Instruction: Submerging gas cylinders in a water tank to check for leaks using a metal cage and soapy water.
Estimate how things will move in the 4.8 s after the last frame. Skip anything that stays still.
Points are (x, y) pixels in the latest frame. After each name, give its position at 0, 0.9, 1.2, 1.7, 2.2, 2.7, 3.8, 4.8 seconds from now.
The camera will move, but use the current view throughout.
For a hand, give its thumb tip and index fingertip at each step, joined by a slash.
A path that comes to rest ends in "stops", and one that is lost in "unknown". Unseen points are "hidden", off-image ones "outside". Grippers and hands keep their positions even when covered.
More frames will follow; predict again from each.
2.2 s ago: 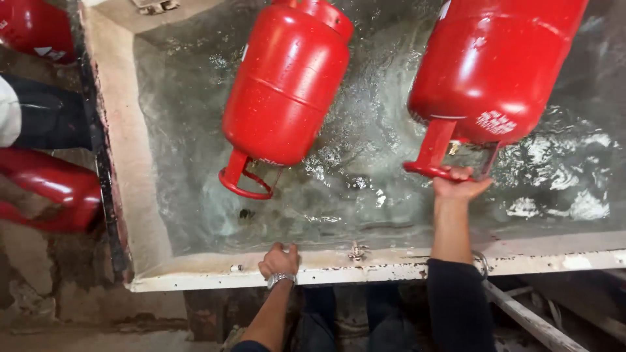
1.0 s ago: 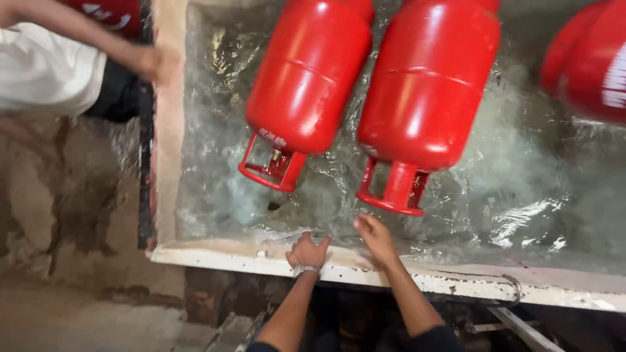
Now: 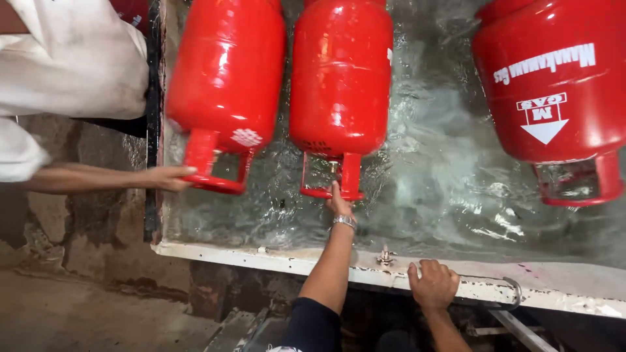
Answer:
red gas cylinder: (340, 78) (356, 92) (355, 88) (329, 91) (358, 100) (351, 88) (304, 87) (287, 86)
red gas cylinder: (550, 83) (550, 83) (567, 92) (491, 103) (483, 93) (485, 93) (414, 86) (401, 80)
left hand: (332, 182)/(333, 182) (309, 185)/(315, 192) (300, 190)/(307, 198) (295, 195)/(305, 199) (292, 189)/(302, 196) (306, 186)/(314, 190) (280, 185)/(289, 187) (274, 182)/(278, 188)
right hand: (411, 265)/(423, 264) outside outside/(620, 215) (528, 228)/(501, 220) (502, 211)/(467, 204) (493, 211)/(459, 206) (446, 190)/(417, 196) (431, 189)/(407, 190)

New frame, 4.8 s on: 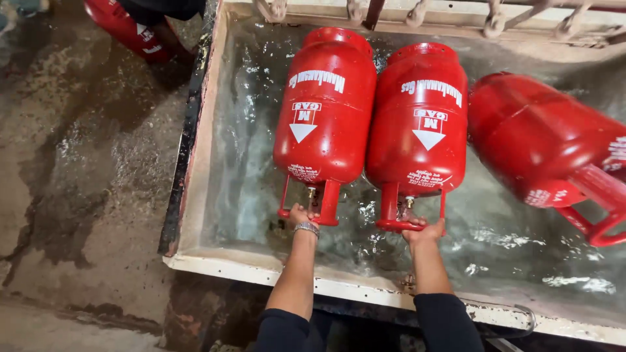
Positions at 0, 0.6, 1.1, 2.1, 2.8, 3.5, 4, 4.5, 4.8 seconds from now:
red gas cylinder: (324, 114) (320, 135) (323, 118) stops
red gas cylinder: (548, 145) (548, 145) (548, 145) (548, 145) (548, 145) (548, 145) (551, 131) (550, 133) (549, 138)
white metal cage frame with handle: (440, 12) (406, 142) (436, 138) (464, 138) (459, 138) (431, 132) stops
left hand: (296, 202)/(300, 208) (301, 188)/(305, 193) (367, 274)/(358, 262) (449, 294)/(444, 287) (437, 298)/(439, 285) (400, 267)/(384, 268) (397, 270)/(384, 273) stops
right hand: (447, 222)/(427, 220) outside/(523, 334) (411, 336)/(439, 321) (425, 325)/(431, 333) (423, 324)/(429, 326) (496, 243)/(511, 226) (499, 226)/(515, 206) (502, 227)/(513, 209) (495, 232)/(511, 213)

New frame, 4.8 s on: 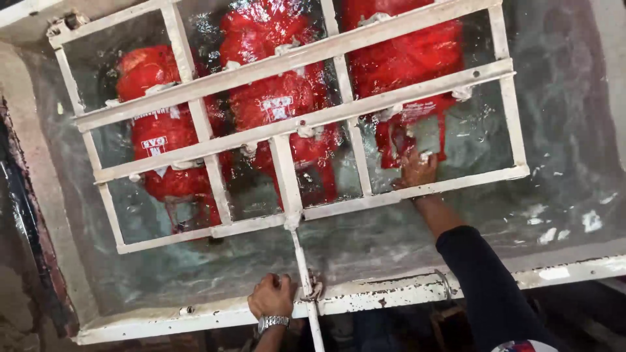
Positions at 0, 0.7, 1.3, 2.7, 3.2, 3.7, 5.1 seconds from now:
red gas cylinder: (406, 57) (413, 62) (412, 63) (420, 66) stops
left hand: (285, 274)/(278, 281) (287, 273)/(280, 278) (286, 273)/(278, 278) (289, 276)/(278, 275) (287, 278)/(278, 281) (287, 277)/(279, 280) (158, 312)/(180, 324)
right hand: (396, 181)/(406, 154) (390, 193)/(397, 169) (401, 200)/(407, 180) (362, 220)/(365, 208) (307, 229)/(310, 216) (314, 232)/(319, 226) (322, 269)/(344, 269)

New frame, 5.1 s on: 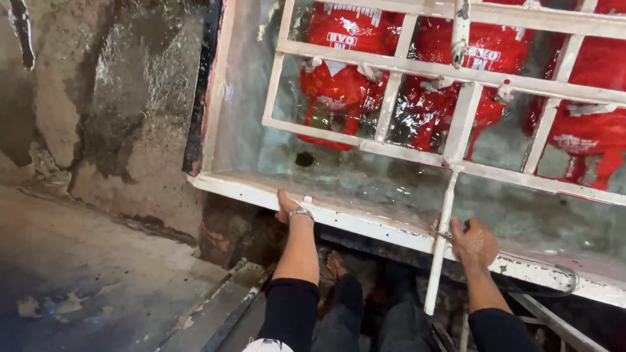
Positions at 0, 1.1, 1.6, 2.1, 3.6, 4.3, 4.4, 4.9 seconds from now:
hooked metal rod: (533, 261) (533, 261) (533, 261) (533, 261) hidden (338, 119) (368, 128) (358, 101)
left hand: (280, 190)/(280, 212) (285, 191)/(301, 208) (286, 190)/(296, 207) (286, 191)/(298, 207) (292, 186)/(308, 205) (291, 190)/(308, 207) (290, 189)/(307, 207) (291, 192)/(302, 215)
right hand: (450, 221)/(466, 231) (473, 228)/(479, 234) (514, 291)/(536, 298) (520, 282)/(524, 286) unknown

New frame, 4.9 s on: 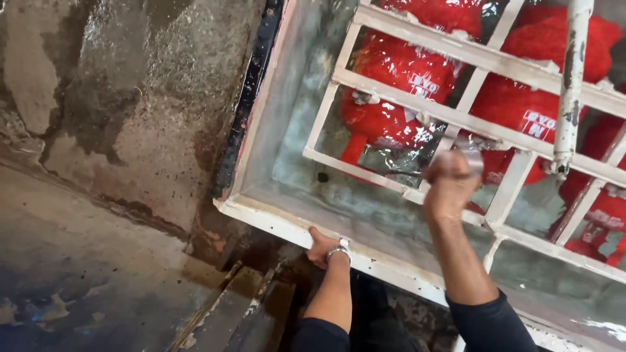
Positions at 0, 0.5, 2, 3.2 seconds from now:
hooked metal rod: (430, 172) (254, 141) (477, 204) (435, 208)
right hand: (443, 157)/(439, 167) (221, 138)/(240, 146) (527, 204)/(500, 202) (470, 210)/(454, 212)

